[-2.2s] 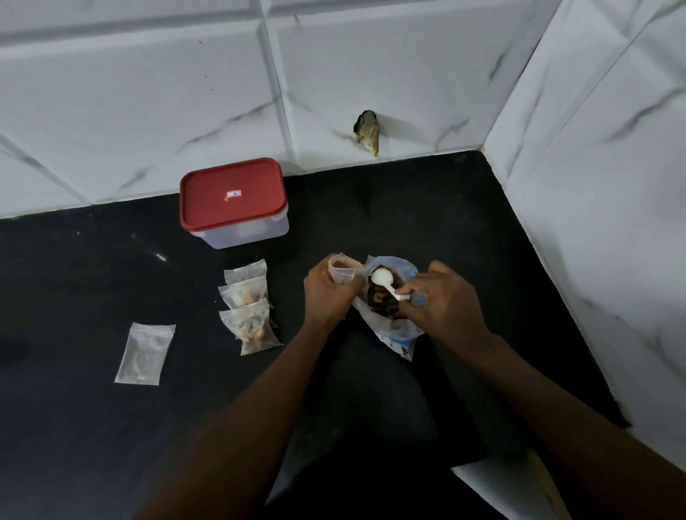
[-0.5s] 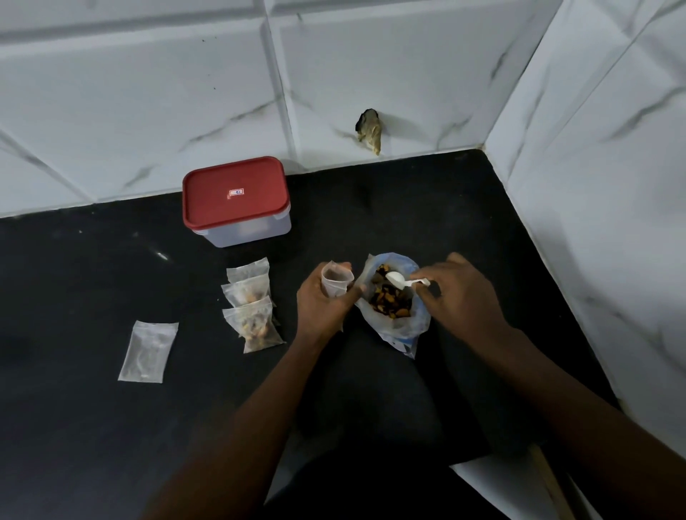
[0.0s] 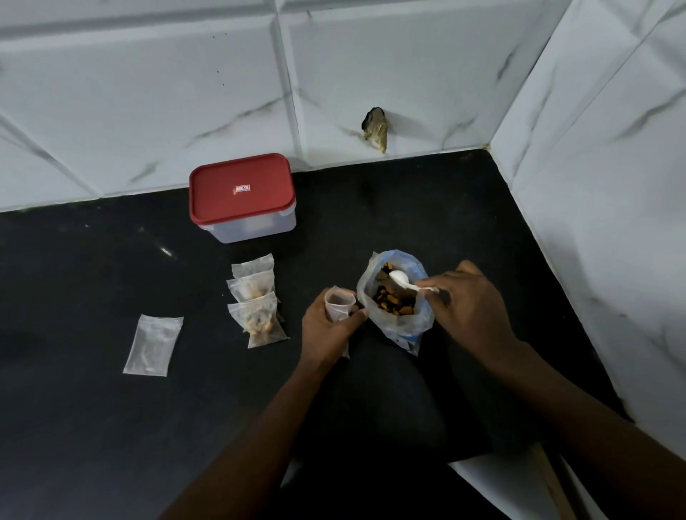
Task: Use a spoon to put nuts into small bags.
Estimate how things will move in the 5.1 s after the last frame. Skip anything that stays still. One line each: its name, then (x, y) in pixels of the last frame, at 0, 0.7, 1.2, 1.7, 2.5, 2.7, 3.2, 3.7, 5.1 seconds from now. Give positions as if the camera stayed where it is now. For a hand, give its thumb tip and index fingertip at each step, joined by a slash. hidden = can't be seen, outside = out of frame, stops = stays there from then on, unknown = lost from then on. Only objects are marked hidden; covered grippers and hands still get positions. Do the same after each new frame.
white plastic spoon: (408, 284) (392, 299) (391, 297) (396, 289) (376, 310) (367, 319) (379, 309) (375, 311) (405, 282)
small clear zip bag: (340, 307) (349, 317) (349, 318) (346, 317) (351, 313) (352, 317) (351, 313) (353, 315) (341, 319)
left hand: (364, 312)/(354, 299) (373, 324)/(369, 307) (370, 328)/(372, 311) (369, 329)/(371, 310) (374, 329)/(363, 303) (370, 332)/(364, 314) (369, 327)/(362, 309) (372, 327)/(366, 302) (357, 332)/(357, 294)
right hand: (426, 293)/(420, 284) (403, 308)/(399, 298) (399, 305)/(397, 294) (410, 304)/(405, 294) (400, 315)/(392, 307) (386, 328)/(381, 317) (399, 326)/(399, 310) (401, 327)/(400, 313) (418, 294)/(413, 283)

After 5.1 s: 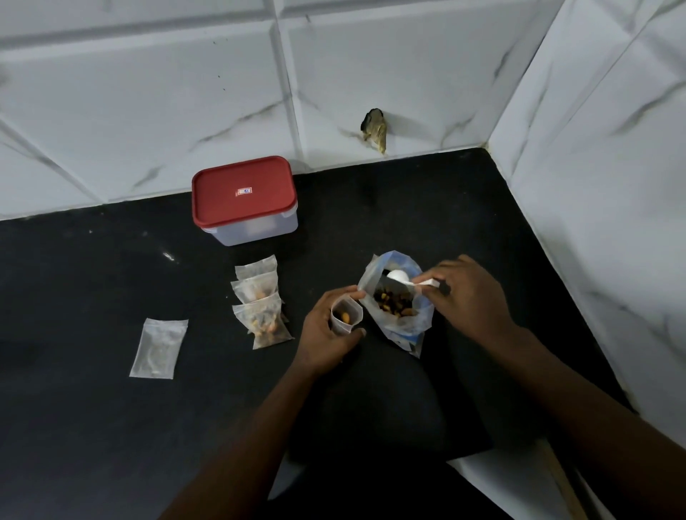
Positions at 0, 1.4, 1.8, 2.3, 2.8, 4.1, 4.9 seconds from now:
white plastic spoon: (407, 280) (396, 295) (405, 291) (392, 291) (367, 316) (397, 295) (409, 289)
small clear zip bag: (345, 317) (358, 319) (349, 319) (352, 313) (354, 318) (355, 320) (363, 327)
left hand: (361, 330)/(360, 292) (368, 340)/(368, 310) (365, 336)/(358, 303) (374, 328)/(364, 300) (380, 328)/(367, 304) (376, 336)/(365, 309) (377, 346)/(368, 314)
right hand: (421, 291)/(416, 280) (410, 296)/(405, 294) (422, 297)/(415, 293) (416, 296)/(404, 292) (381, 325)/(374, 314) (403, 286)/(400, 282) (409, 287)/(409, 281)

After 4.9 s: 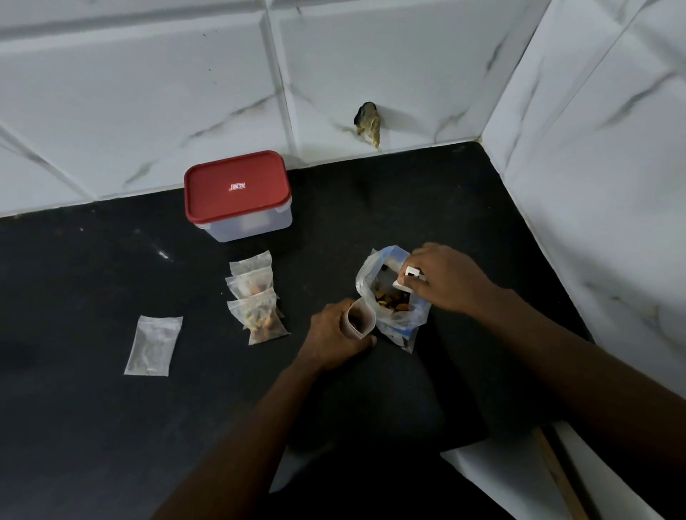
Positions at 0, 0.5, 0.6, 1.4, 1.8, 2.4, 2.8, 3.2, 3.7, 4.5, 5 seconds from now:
white plastic spoon: (404, 282) (398, 293) (398, 293) (386, 291) (383, 287) (388, 279) (365, 297) (349, 313) (366, 301) (381, 280) (403, 279)
small clear zip bag: (359, 321) (362, 328) (361, 326) (358, 326) (357, 326) (339, 314) stops
left hand: (373, 340)/(364, 308) (373, 349)/(364, 312) (372, 348)/(364, 309) (370, 348)/(365, 313) (369, 348)/(365, 313) (361, 330)/(351, 304) (364, 327)/(354, 296) (362, 325)/(354, 305) (361, 327)/(355, 289) (355, 325)/(355, 296) (356, 328)/(353, 299)
right hand: (404, 281)/(404, 275) (404, 283)/(405, 288) (407, 284)/(404, 288) (397, 289)/(391, 293) (395, 285)/(388, 285) (409, 277)/(397, 278) (383, 294)/(375, 290) (365, 321)/(355, 315) (385, 309)/(379, 296) (386, 287)/(378, 278) (407, 285)/(404, 279)

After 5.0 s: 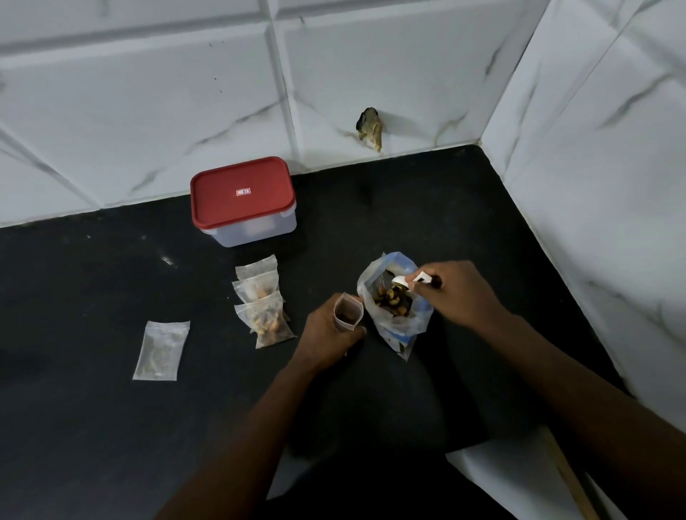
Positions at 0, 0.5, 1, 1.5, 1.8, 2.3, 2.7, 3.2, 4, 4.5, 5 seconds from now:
white plastic spoon: (407, 281) (392, 301) (389, 291) (405, 287) (397, 292) (365, 321) (367, 315) (409, 299) (393, 308) stops
small clear zip bag: (347, 313) (356, 315) (356, 319) (353, 317) (351, 317) (353, 324) (350, 322) (350, 317) (327, 321) (290, 338) (260, 349)
left hand: (362, 330)/(359, 301) (368, 336)/(363, 302) (368, 343)/(363, 303) (369, 333)/(362, 303) (370, 330)/(364, 307) (369, 338)/(363, 313) (367, 337)/(361, 311) (365, 334)/(361, 310) (354, 342)/(318, 310) (283, 323)/(292, 310) (251, 335)/(261, 331)
right hand: (412, 286)/(409, 280) (402, 304)/(395, 297) (399, 294)/(394, 293) (422, 292)/(413, 288) (417, 296)/(407, 291) (380, 331)/(370, 321) (387, 328)/(379, 314) (419, 310)/(414, 299) (341, 332)/(342, 323) (314, 315)/(308, 314) (277, 328)/(275, 327)

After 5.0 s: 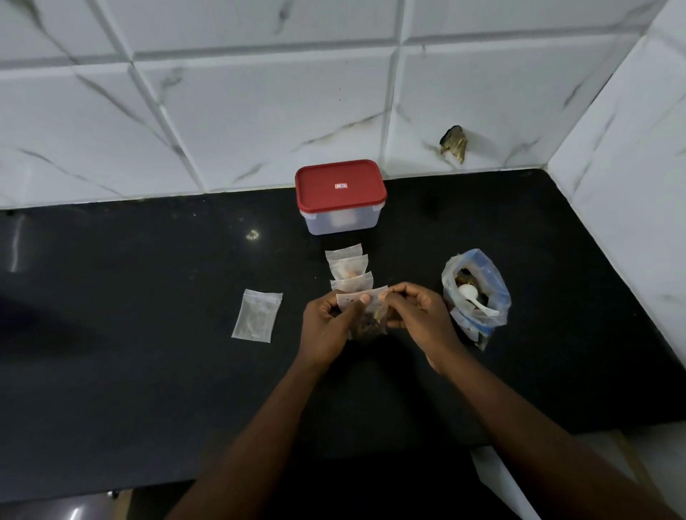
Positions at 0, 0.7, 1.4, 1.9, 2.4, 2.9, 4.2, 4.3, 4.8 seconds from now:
small clear zip bag: (257, 315) (257, 315) (257, 315) (257, 315) (257, 315) (257, 315) (324, 272) (339, 269) (405, 270)
left hand: (362, 299)/(367, 299) (344, 303)/(353, 310) (336, 301)/(349, 310) (336, 305)/(343, 310) (337, 299)/(338, 298) (298, 304)/(291, 295) (334, 296)/(309, 250) (351, 293)/(328, 246) (420, 284)/(404, 243)
right hand: (382, 297)/(379, 297) (372, 302)/(368, 302) (360, 304)/(359, 309) (371, 304)/(370, 302) (372, 297)/(375, 294) (318, 296)/(316, 290) (330, 270)/(332, 269) (340, 268)/(347, 265) (406, 258)/(407, 259)

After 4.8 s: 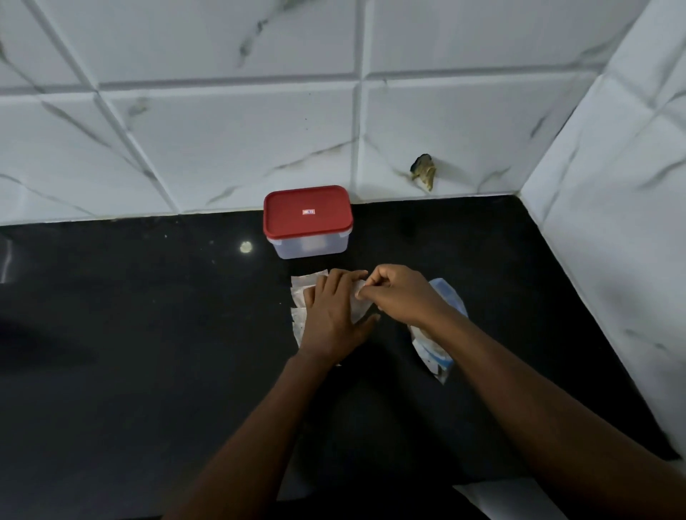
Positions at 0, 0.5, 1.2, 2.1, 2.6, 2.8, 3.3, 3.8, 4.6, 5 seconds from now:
white plastic spoon: (438, 331) (438, 331) (438, 331) (439, 328) (437, 319) (442, 319) (445, 311) (427, 308) (442, 323) (443, 324)
small clear zip bag: (360, 301) (397, 294) (406, 295) (404, 304) (407, 304) (406, 304) (404, 304) (402, 305) (396, 321) (399, 334)
left hand: (377, 316)/(363, 273) (403, 305)/(393, 273) (415, 302)/(408, 286) (420, 315)/(404, 295) (417, 319)/(410, 296) (417, 318)/(409, 295) (416, 314)/(407, 294) (412, 317)/(412, 303) (413, 326)/(405, 305) (414, 335)/(408, 319)
right hand: (360, 291)/(362, 292) (392, 273)/(393, 285) (447, 311)/(454, 307) (449, 342)/(449, 340) (438, 330)/(455, 328) (458, 317)/(457, 318) (459, 320)/(457, 308) (441, 313)/(435, 312) (456, 324)/(447, 318) (455, 324)/(447, 319)

